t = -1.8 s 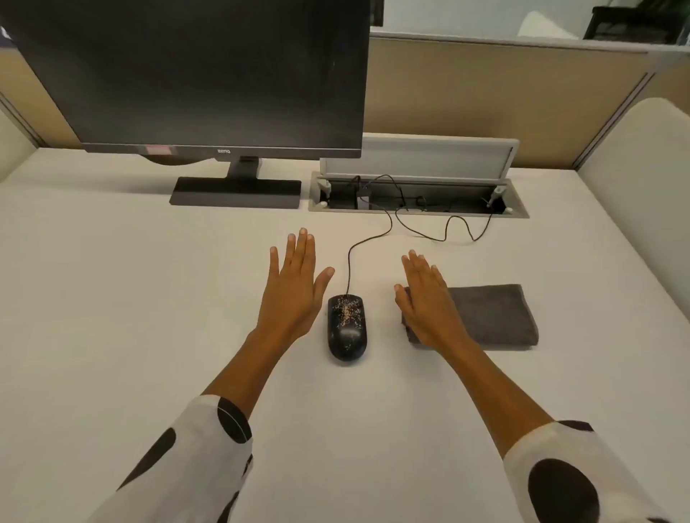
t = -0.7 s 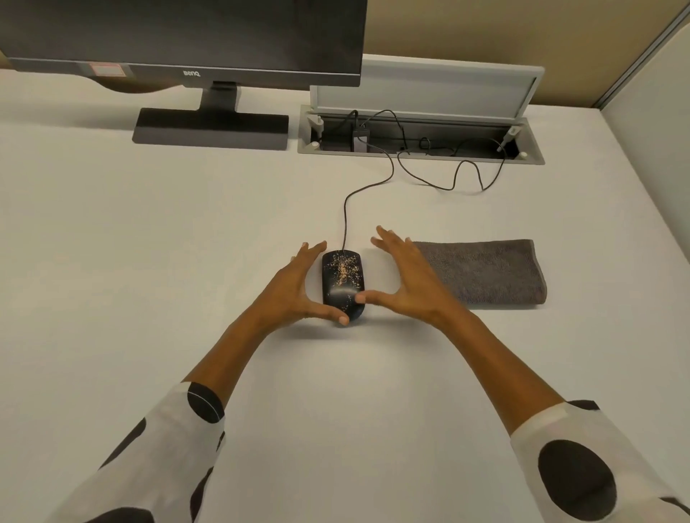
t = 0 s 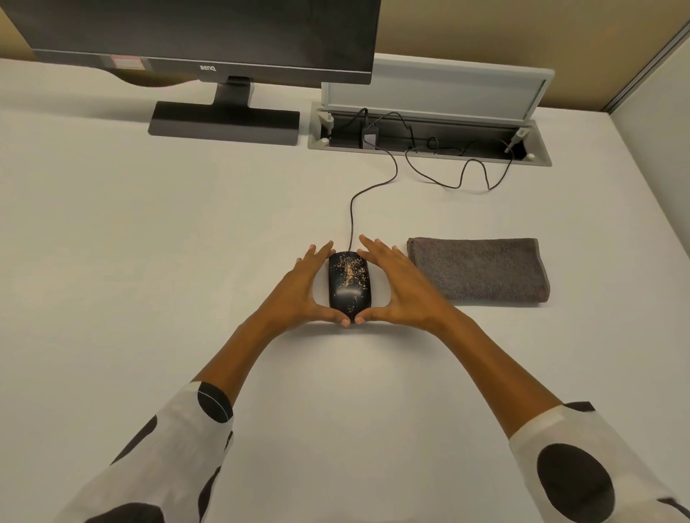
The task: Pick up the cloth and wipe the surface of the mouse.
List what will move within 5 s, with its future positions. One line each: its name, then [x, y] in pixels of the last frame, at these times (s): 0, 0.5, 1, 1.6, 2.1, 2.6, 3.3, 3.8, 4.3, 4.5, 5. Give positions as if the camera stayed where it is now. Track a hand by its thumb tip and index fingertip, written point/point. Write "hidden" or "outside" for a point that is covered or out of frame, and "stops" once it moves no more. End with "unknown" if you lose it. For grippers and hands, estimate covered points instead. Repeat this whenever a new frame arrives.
black wired mouse: [349, 286] [353, 298] stops
gray folded cloth: [479, 270] [479, 270] [479, 270] [480, 278] [445, 271] [436, 281] [435, 280] [434, 281] [437, 286] [437, 296] [442, 323]
left hand: [353, 322]/[332, 243] [358, 336]/[334, 254] [358, 343]/[332, 258] [362, 347]/[333, 261] [363, 343]/[337, 263] stops
right hand: [351, 320]/[362, 237] [354, 334]/[363, 248] [394, 276]/[401, 228] [431, 282]/[442, 266] [385, 256]/[385, 230] [379, 290]/[362, 263] [373, 280]/[359, 255] [368, 277]/[355, 257] [371, 285]/[357, 266] [373, 299]/[359, 274] [382, 335]/[365, 305]

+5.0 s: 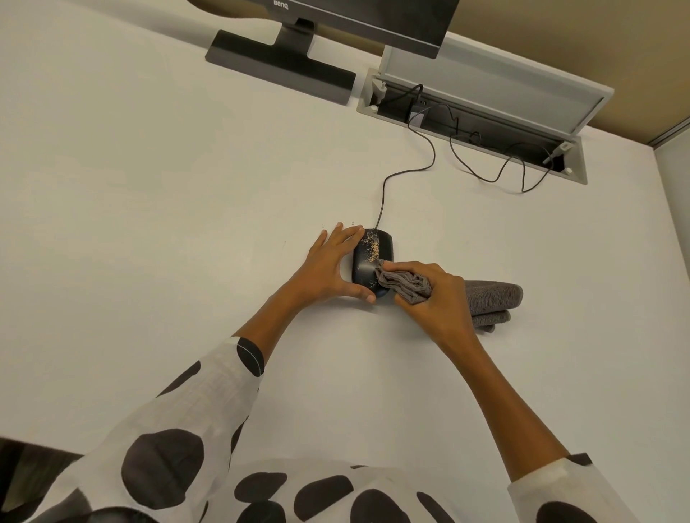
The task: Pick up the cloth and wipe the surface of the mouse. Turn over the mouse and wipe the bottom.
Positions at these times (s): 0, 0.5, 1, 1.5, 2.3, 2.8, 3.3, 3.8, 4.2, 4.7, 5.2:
gray folded cloth: [455, 298] [454, 305] [445, 271] [452, 283] [444, 274] [451, 299] [447, 324] [461, 301] [475, 291] [452, 281] [464, 318]
left hand: [377, 298]/[363, 226] [376, 297]/[362, 226] [376, 296]/[362, 227] [377, 297]/[363, 227] [376, 294]/[361, 226] [376, 296]/[361, 226] [373, 289]/[358, 225] [366, 315]/[361, 228] [345, 285]/[390, 247] [368, 288]/[375, 243] [375, 290]/[367, 246]
right hand: [396, 297]/[388, 264] [396, 308]/[387, 279] [405, 236]/[396, 223] [403, 276]/[393, 254] [401, 243]/[393, 229] [397, 286]/[389, 263] [389, 310]/[384, 287] [459, 276]/[455, 259] [473, 266]/[474, 260] [428, 250]/[418, 231] [397, 316]/[403, 278]

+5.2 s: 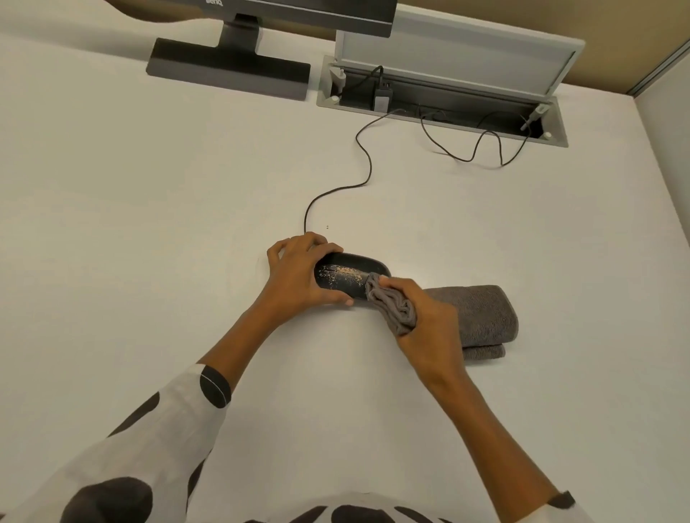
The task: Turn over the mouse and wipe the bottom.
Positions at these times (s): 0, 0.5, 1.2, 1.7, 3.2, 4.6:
gray folded cloth: [451, 317] [449, 293] [430, 333] [411, 337] [396, 296] [422, 303]
left hand: [357, 298]/[344, 250] [355, 303]/[331, 239] [345, 299]/[320, 244] [339, 299]/[318, 244] [345, 306]/[319, 244] [351, 302]/[310, 268]
right hand: [384, 320]/[384, 280] [403, 274]/[393, 248] [369, 318]/[374, 266] [350, 315]/[350, 262] [360, 275]/[372, 232] [399, 273]/[393, 266]

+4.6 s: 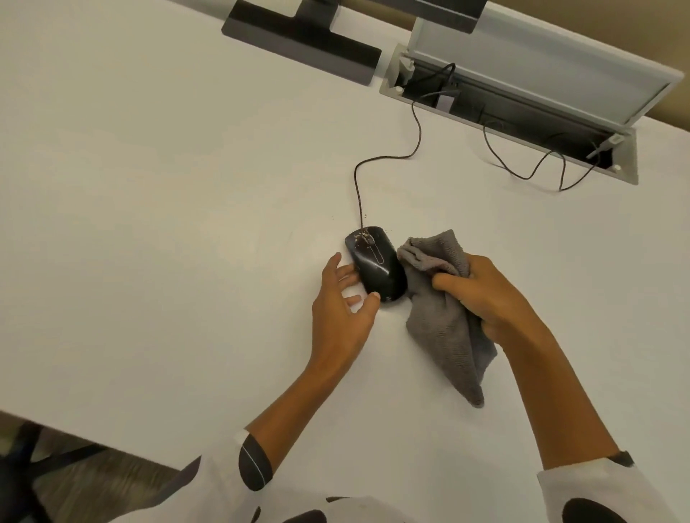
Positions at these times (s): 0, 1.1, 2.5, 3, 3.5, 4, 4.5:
black wired mouse: [376, 264] [372, 272] [374, 274] [376, 263] [371, 277] [378, 262] [375, 272]
gray folded cloth: [447, 313] [405, 257] [413, 268] [408, 301] [411, 276] [415, 313] [404, 276]
left hand: [375, 295]/[341, 253] [394, 296]/[358, 262] [392, 300]/[320, 250] [371, 303]/[322, 250] [386, 299]/[326, 249] [377, 302]/[323, 251] [382, 307]/[323, 246]
right hand: [429, 277]/[425, 269] [372, 247]/[345, 225] [376, 251]/[355, 218] [381, 299]/[359, 251] [380, 267]/[359, 226] [389, 320]/[365, 271] [379, 251]/[364, 233]

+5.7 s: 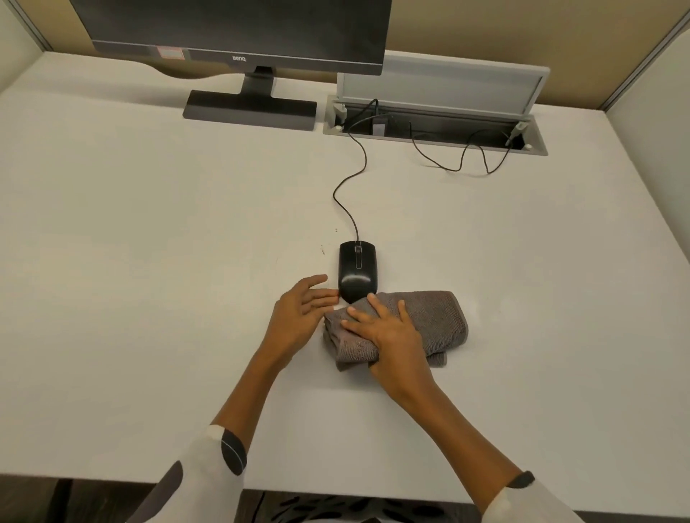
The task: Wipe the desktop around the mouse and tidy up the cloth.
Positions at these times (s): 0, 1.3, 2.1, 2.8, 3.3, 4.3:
black wired mouse: [358, 272] [280, 217] [353, 257] [333, 259] [312, 252] [358, 277]
gray folded cloth: [397, 327] [364, 250] [433, 334] [484, 236] [417, 284] [464, 234]
left hand: [324, 305]/[327, 276] [300, 233]/[245, 199] [374, 277]/[322, 233] [354, 275]/[297, 238] [334, 267]/[276, 231] [380, 294]/[327, 254]
right hand: [364, 354]/[340, 312] [336, 269]/[310, 238] [412, 355]/[384, 344] [478, 206]/[476, 197] [384, 287]/[373, 268] [485, 231]/[491, 227]

